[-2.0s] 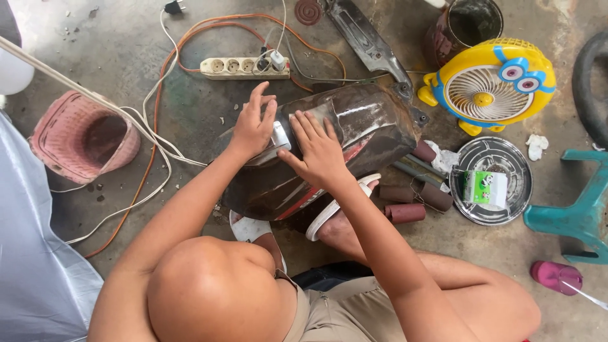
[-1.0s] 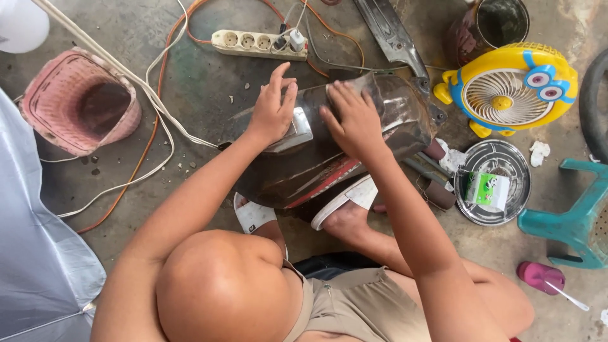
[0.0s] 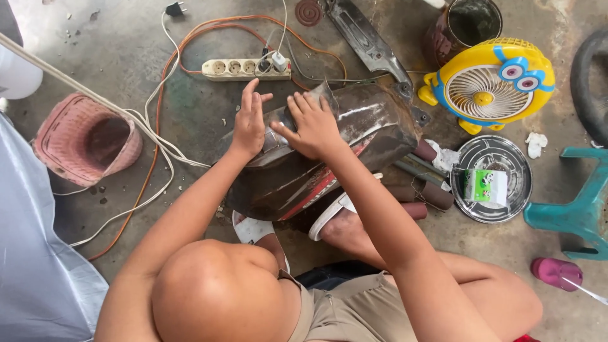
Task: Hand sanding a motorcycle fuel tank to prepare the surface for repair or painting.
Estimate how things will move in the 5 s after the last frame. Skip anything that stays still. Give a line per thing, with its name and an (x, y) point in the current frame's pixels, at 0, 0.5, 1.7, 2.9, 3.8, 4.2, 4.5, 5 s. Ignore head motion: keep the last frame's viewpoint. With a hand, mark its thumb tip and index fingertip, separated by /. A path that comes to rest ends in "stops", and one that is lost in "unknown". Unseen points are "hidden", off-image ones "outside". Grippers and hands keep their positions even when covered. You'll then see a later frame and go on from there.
gray sandpaper sheet: (314, 102) (312, 98) (309, 98) (313, 98) (321, 122) (311, 104) (318, 116) (323, 123)
left hand: (256, 92)/(257, 75) (260, 93)/(259, 76) (252, 90)/(255, 75) (253, 89)/(260, 77) (257, 90)/(266, 79) stops
right hand: (274, 127)/(292, 100) (268, 119)/(290, 98) (266, 116)/(285, 97) (272, 119)/(287, 98) (283, 148)/(295, 120) (273, 130)/(288, 105) (280, 140)/(292, 114) (287, 152)/(299, 122)

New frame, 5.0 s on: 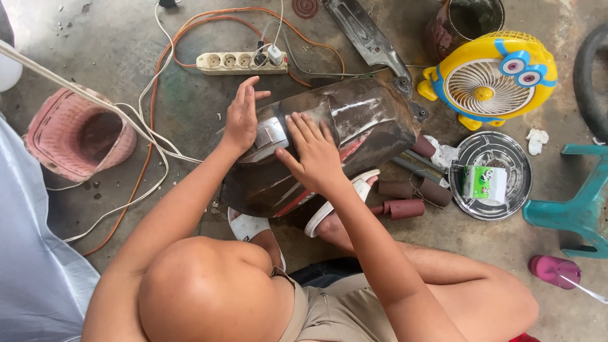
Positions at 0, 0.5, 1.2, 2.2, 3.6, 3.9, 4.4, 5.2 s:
gray sandpaper sheet: (314, 122) (301, 101) (307, 97) (297, 108) (304, 109) (306, 101) (299, 101) (296, 104)
left hand: (248, 88)/(259, 76) (247, 88)/(256, 77) (246, 94)/(252, 77) (255, 119)/(247, 96) (232, 110)/(209, 98) (226, 108)/(205, 94) (222, 112)/(207, 102) (224, 115)/(212, 108)
right hand: (276, 151)/(289, 120) (259, 122)/(277, 100) (263, 104)/(285, 91) (285, 189)/(269, 120) (304, 183)/(265, 114) (302, 178)/(270, 104) (274, 166)/(266, 100) (271, 165)/(266, 106)

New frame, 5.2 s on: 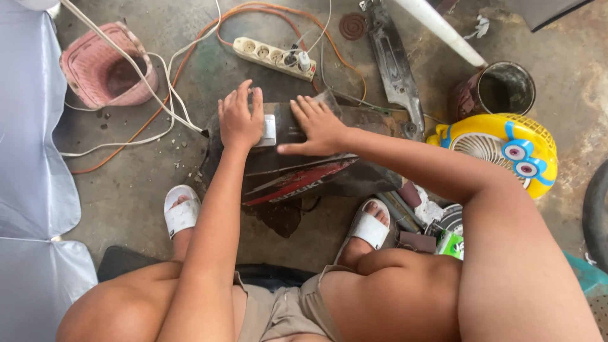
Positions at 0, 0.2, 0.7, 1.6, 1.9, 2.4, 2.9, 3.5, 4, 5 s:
gray sandpaper sheet: (320, 106) (320, 103) (317, 99) (313, 101) (314, 102) (316, 98) (313, 99) (316, 98) (316, 99) (306, 112)
right hand: (279, 147)/(295, 101) (276, 130)/(296, 96) (276, 133)/(294, 94) (268, 145)/(286, 96) (268, 149)/(285, 98) (271, 131)/(291, 92) (272, 128)/(290, 91) (274, 134)/(292, 92) (279, 135)/(295, 94) (273, 162)/(281, 106)

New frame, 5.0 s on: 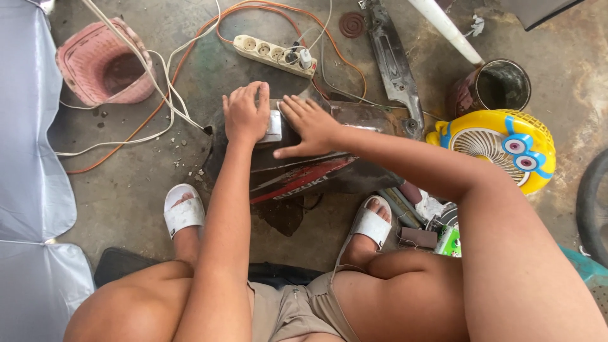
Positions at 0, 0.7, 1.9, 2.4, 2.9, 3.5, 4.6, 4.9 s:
gray sandpaper sheet: (308, 108) (320, 98) (312, 107) (315, 102) (321, 100) hidden (341, 89) (339, 105)
right hand: (275, 160)/(282, 103) (277, 139)/(296, 92) (275, 159)/(287, 103) (272, 153)/(290, 99) (276, 141)/(298, 94) (277, 168)/(292, 105) (332, 75)/(331, 86) (306, 146)/(311, 98)

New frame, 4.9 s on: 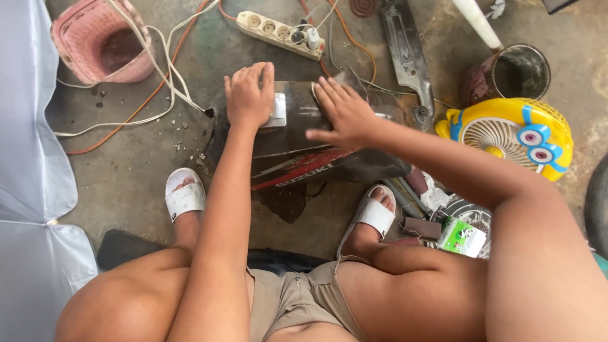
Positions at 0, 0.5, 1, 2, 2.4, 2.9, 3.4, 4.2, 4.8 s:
gray sandpaper sheet: (344, 92) (337, 97) (335, 98) (329, 92) stops
right hand: (309, 134)/(316, 84) (293, 161)/(318, 91) (287, 157)/(317, 93) (282, 145)/(310, 87) (285, 139)/(312, 84) (285, 146)/(307, 87) (285, 146)/(310, 89) (286, 148)/(310, 91) (284, 139)/(308, 86)

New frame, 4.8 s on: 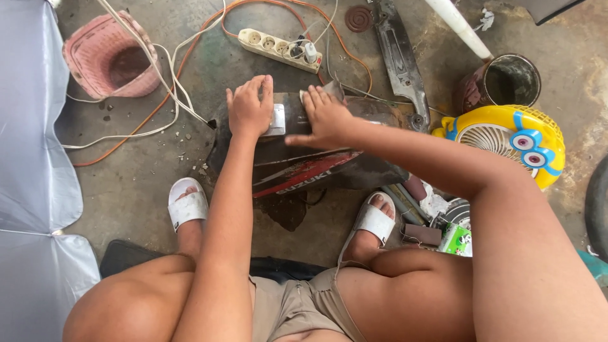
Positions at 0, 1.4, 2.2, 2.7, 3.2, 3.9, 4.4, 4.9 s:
gray sandpaper sheet: (326, 98) (319, 95) (327, 102) (388, 112) (344, 88) (356, 107) (353, 105) (355, 100)
right hand: (283, 145)/(306, 94) (277, 142)/(302, 88) (283, 148)/(308, 94) (345, 157)/(365, 102) (304, 127)/(315, 81) (307, 156)/(334, 98) (298, 155)/(337, 96) (306, 135)/(339, 90)

